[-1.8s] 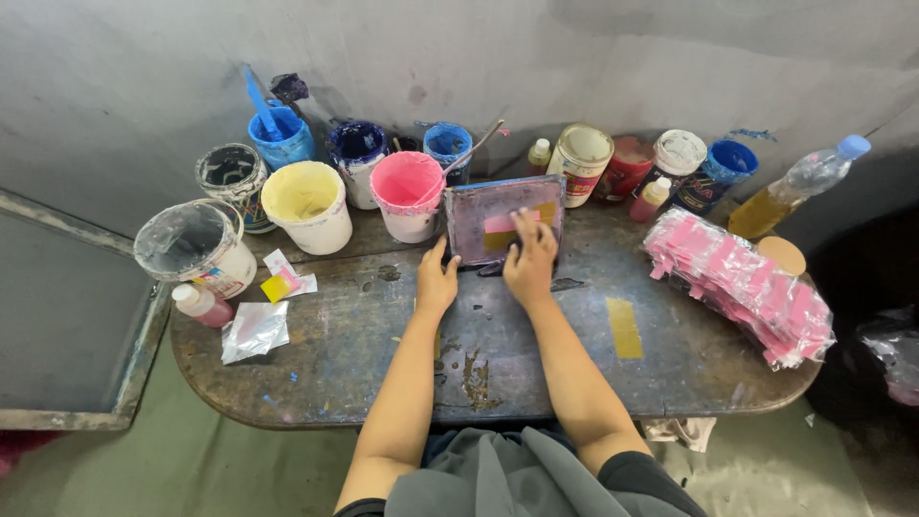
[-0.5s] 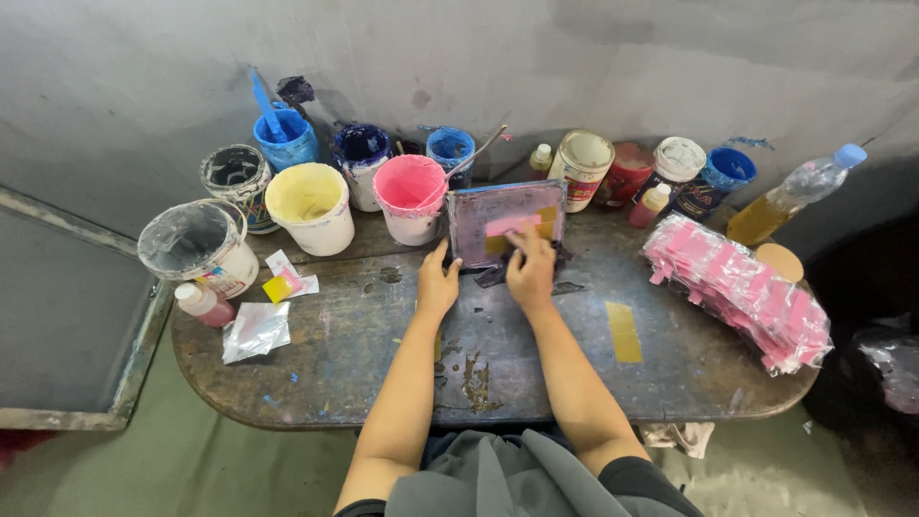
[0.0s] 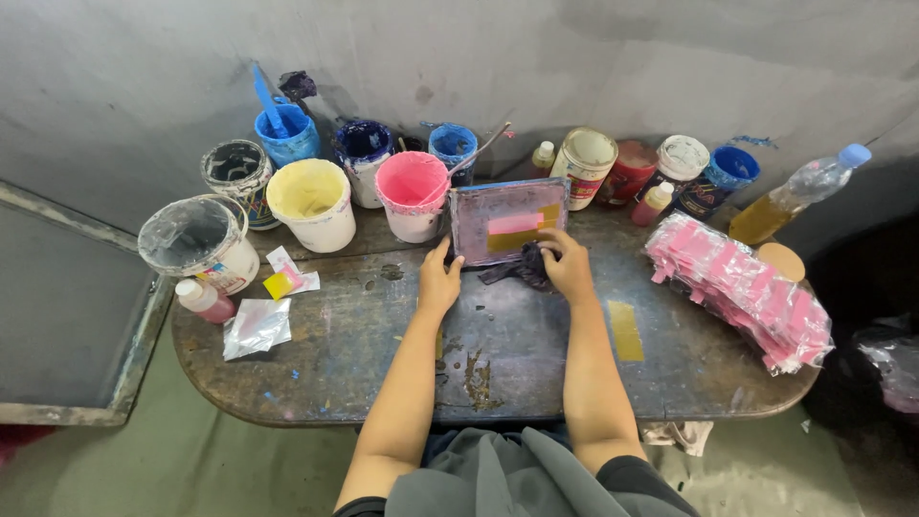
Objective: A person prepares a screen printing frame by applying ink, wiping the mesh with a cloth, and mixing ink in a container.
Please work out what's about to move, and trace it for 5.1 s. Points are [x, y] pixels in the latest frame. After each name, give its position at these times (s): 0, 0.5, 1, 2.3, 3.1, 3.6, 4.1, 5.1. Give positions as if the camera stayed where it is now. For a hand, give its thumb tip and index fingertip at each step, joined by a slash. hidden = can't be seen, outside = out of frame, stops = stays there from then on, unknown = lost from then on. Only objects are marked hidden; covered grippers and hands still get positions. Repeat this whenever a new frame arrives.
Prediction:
dark cloth rag: [527, 267] [536, 262] [542, 269] [540, 275] [542, 280] [552, 279] [569, 266] [568, 278]
right hand: [540, 251]/[534, 230] [490, 265]/[477, 251] [486, 261]/[482, 262] [477, 258]/[471, 260] [478, 263]/[472, 264] [492, 260]/[488, 263] [570, 251]/[568, 250] [514, 256]/[509, 257]

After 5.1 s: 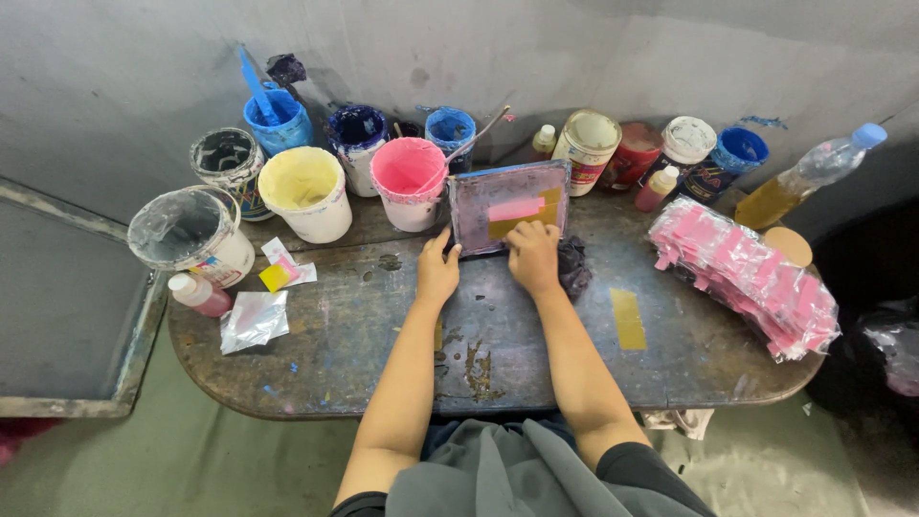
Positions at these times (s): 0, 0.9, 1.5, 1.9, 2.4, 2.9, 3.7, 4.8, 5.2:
dark cloth rag: [570, 266] [589, 270] [573, 263] [576, 267] [597, 276] [576, 264] [563, 238] [539, 251] [548, 225]
right hand: [514, 244]/[509, 245] [549, 235]/[541, 238] [520, 241]/[507, 242] [517, 241]/[503, 241] [564, 231]/[555, 233] [529, 236]/[519, 233] [507, 168]/[501, 164] [554, 167]/[541, 165] [487, 173]/[474, 172]

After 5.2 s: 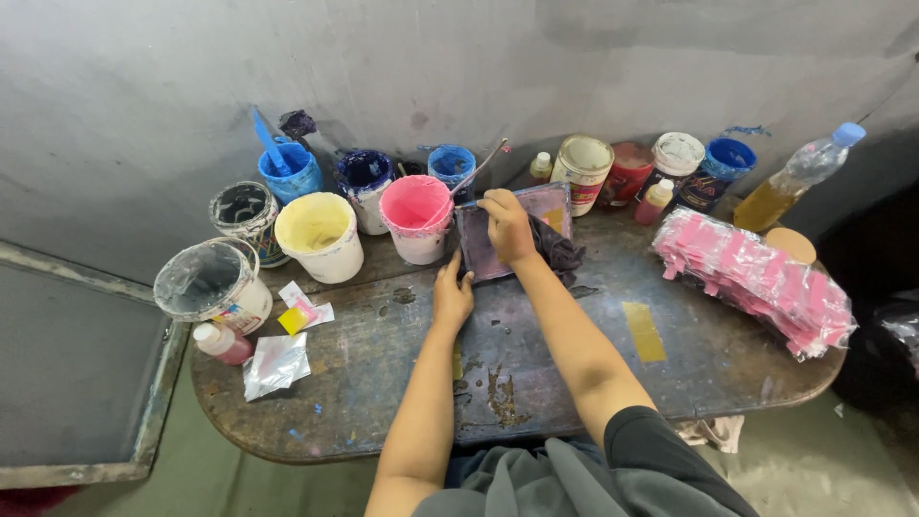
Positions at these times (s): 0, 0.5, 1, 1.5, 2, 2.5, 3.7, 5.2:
dark cloth rag: [554, 247] [547, 266] [553, 248] [543, 268] [538, 275] [560, 259] [545, 269] [534, 283]
right hand: [490, 203]/[478, 203] [554, 188]/[541, 191] [485, 206]/[473, 207] [556, 192]/[542, 193] [527, 197]/[512, 201] [518, 203]/[504, 201] [555, 191]/[541, 189] [547, 269]/[552, 266]

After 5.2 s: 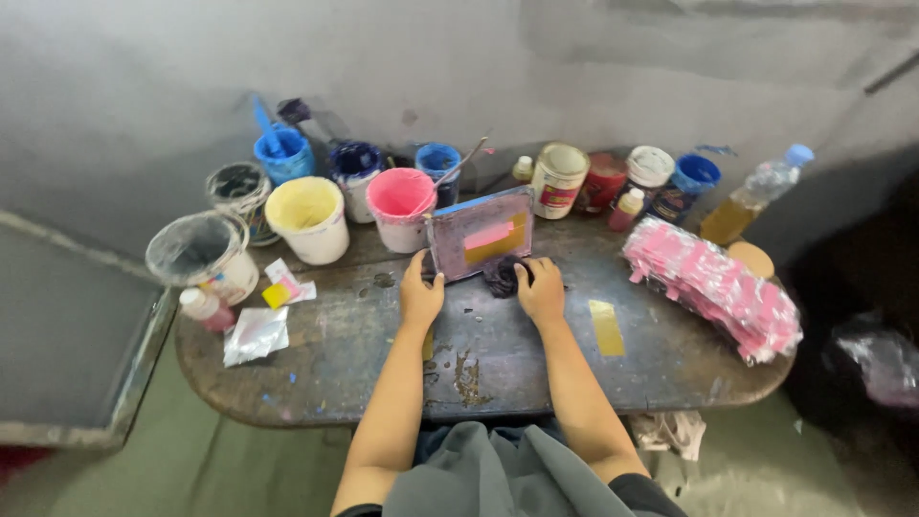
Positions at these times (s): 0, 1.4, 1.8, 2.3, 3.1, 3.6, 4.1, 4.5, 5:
small screen printing frame: [481, 233] [345, 324] [376, 325] [434, 330] [483, 306] stops
dark cloth rag: [504, 276] [485, 291] [480, 293] [387, 287] [423, 285] [395, 289] [337, 368] [321, 302] [326, 356]
left hand: [441, 275]/[424, 250] [331, 386]/[338, 372] [373, 390]/[374, 380] [405, 374]/[404, 362] [307, 348]/[309, 339] [309, 346]/[311, 337] [291, 353]/[292, 331] [283, 354]/[282, 329] [281, 351]/[282, 331]
right hand: [516, 263]/[522, 262] [493, 287]/[490, 262] [490, 289]/[487, 268] [399, 280]/[380, 265] [434, 293]/[426, 266] [398, 294]/[394, 288] [344, 379]/[333, 377] [325, 301]/[318, 297] [327, 357]/[320, 353]

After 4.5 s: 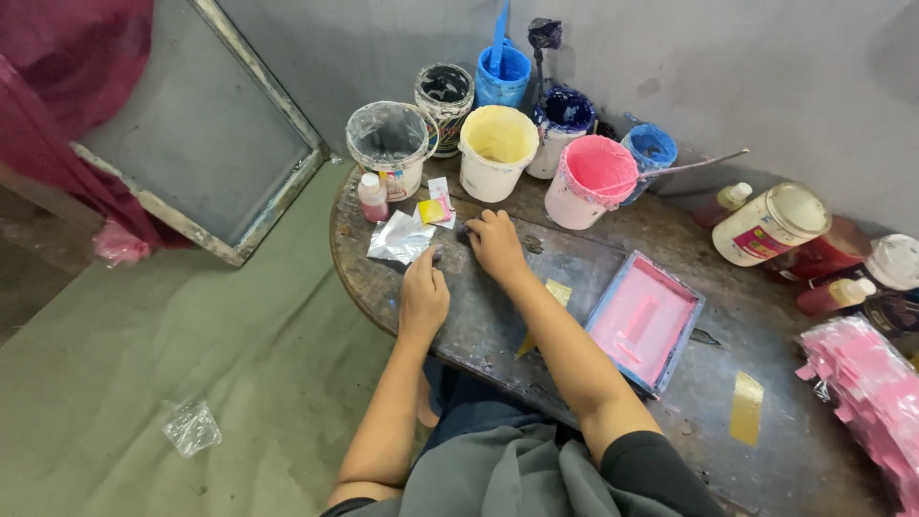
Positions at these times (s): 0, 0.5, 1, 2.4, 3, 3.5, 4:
dark cloth rag: [470, 233] [460, 287] [464, 257] [533, 274] [514, 246] [503, 303] [492, 239]
left hand: [432, 270]/[439, 246] [433, 267]/[439, 247] [434, 264]/[438, 248] [477, 281]/[474, 259] [476, 280]/[476, 259] [474, 279]/[476, 260] [461, 276]/[470, 248]
right hand: [474, 233]/[469, 227] [460, 289]/[455, 282] [471, 256]/[468, 252] [537, 285]/[538, 275] [519, 243]/[518, 242] [509, 306]/[505, 303] [497, 242]/[495, 242]

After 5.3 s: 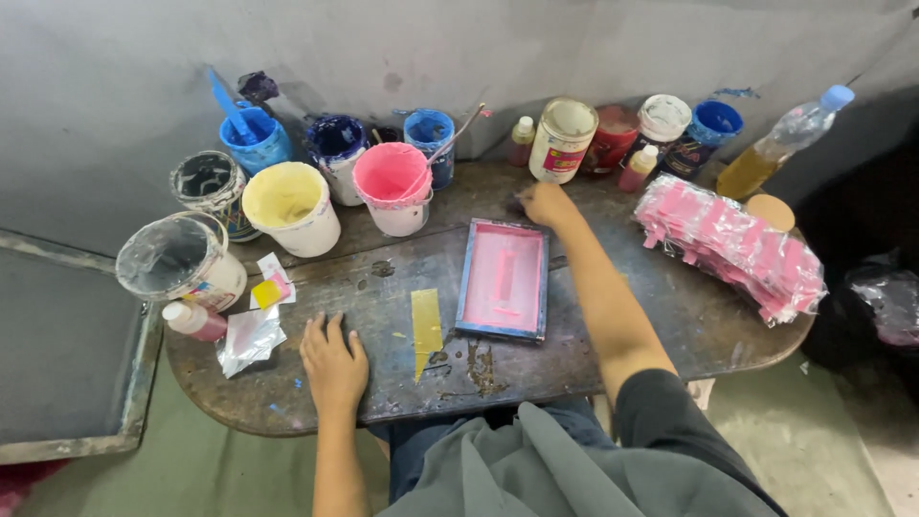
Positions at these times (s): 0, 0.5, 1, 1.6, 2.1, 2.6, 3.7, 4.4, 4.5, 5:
small screen printing frame: [504, 279] [504, 279] [442, 290] [356, 307] stops
dark cloth rag: [520, 203] [594, 205] [612, 203] stops
clear plastic sheet: [250, 339] [250, 339] [250, 339] [250, 339] [250, 341] [244, 357] [434, 240] [515, 243] [516, 240] [515, 236]
left hand: [353, 337]/[338, 317] [455, 339]/[443, 310] [411, 358]/[400, 336] [273, 366]/[254, 360] [251, 367]/[250, 359] [260, 363]/[239, 350] [392, 303]/[385, 291] [459, 225]/[469, 218] [450, 228]/[459, 220] [450, 247]/[453, 218]
right hand: [525, 201]/[518, 199] [596, 219]/[587, 202] [488, 286]/[481, 267] [369, 313]/[350, 290] [276, 340]/[274, 346] [252, 355]/[255, 363] [467, 237]/[473, 241] [564, 234]/[564, 224] [566, 218]/[568, 197] [583, 204]/[577, 192]

